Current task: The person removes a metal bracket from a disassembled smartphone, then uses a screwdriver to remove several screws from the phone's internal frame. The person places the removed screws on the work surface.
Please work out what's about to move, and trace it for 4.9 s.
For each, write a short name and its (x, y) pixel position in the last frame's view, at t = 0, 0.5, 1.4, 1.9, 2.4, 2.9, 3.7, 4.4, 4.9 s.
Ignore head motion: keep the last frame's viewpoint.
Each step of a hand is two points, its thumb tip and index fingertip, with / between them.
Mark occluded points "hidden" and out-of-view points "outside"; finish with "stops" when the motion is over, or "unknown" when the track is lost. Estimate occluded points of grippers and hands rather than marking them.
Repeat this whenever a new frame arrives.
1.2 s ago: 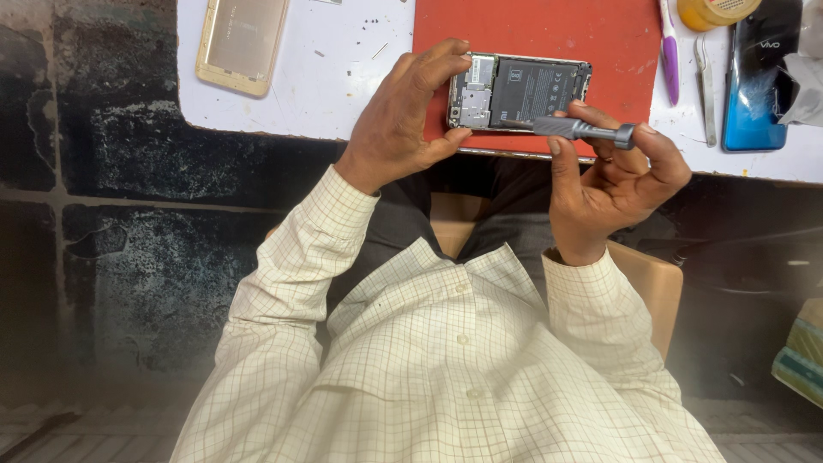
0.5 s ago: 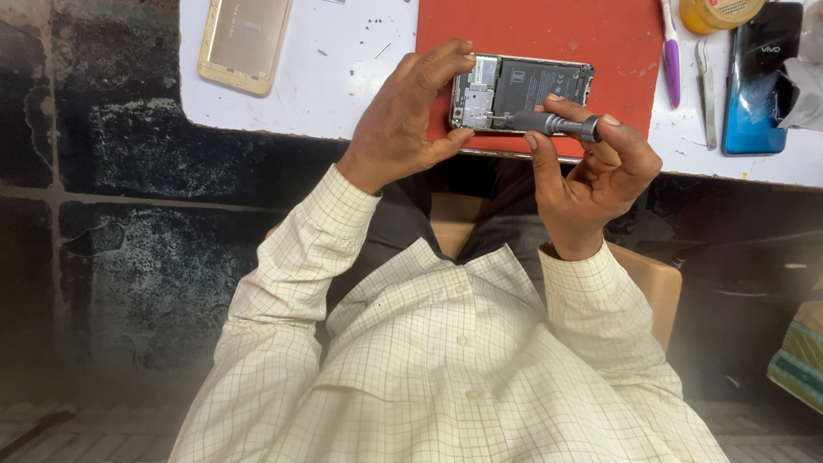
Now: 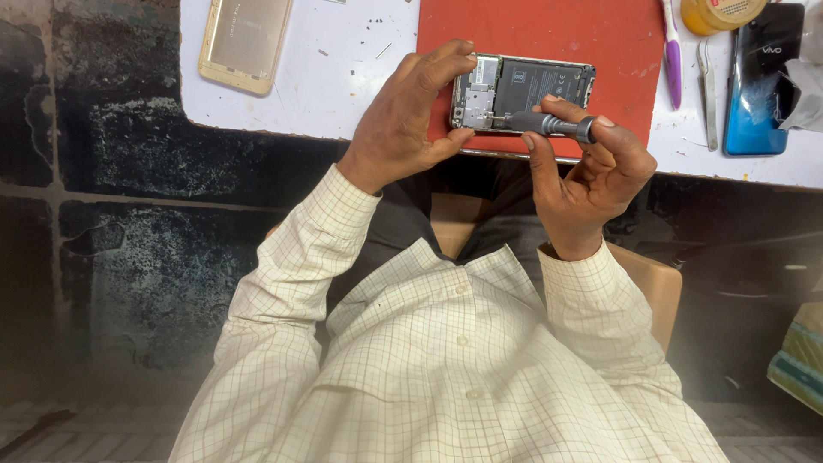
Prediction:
grey precision screwdriver: (544, 123) (539, 118) (510, 83) (510, 82) (505, 83) (510, 84) (502, 85) (511, 87) (532, 107)
opened smartphone with exposed battery: (522, 95) (523, 96) (510, 96) (509, 95) (507, 95) (508, 94) (505, 95) (509, 95) (514, 95)
left hand: (471, 140)/(469, 62) (471, 138)/(470, 61) (465, 131)/(472, 52) (460, 131)/(471, 55) stops
right hand: (527, 135)/(596, 129) (522, 128)/(587, 116) (496, 100)/(534, 54) (493, 99)/(534, 43) (494, 102)/(530, 48) (497, 93)/(539, 60) (488, 99)/(522, 59) (495, 95)/(540, 53) (507, 113)/(573, 94)

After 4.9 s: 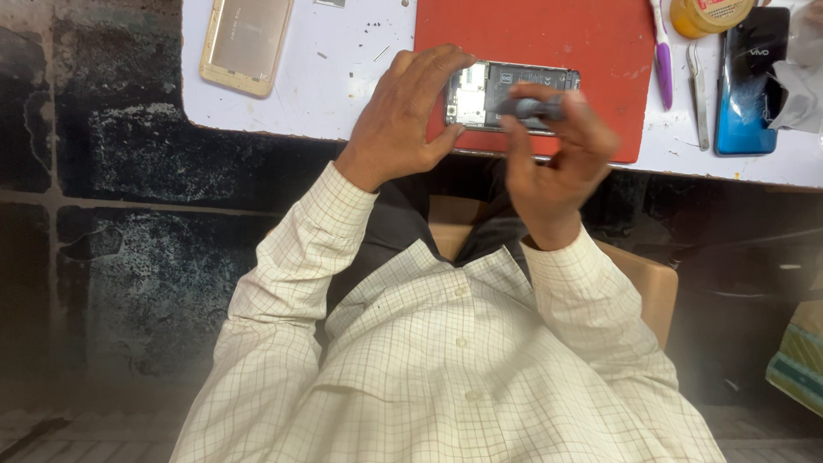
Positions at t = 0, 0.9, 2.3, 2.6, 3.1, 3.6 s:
grey precision screwdriver: (530, 108) (643, 130) (673, 144) (700, 145) (696, 150) (687, 150)
left hand: (455, 127)/(467, 58) (454, 130)/(468, 62) (388, 64)/(391, 52) (359, 36)/(342, 35) (354, 36)/(343, 47) (353, 38)/(344, 44)
right hand: (506, 114)/(570, 95) (612, 126)/(703, 137) (649, 140)/(739, 158) (677, 143)/(770, 158) (675, 144)/(765, 167) (664, 145)/(752, 164)

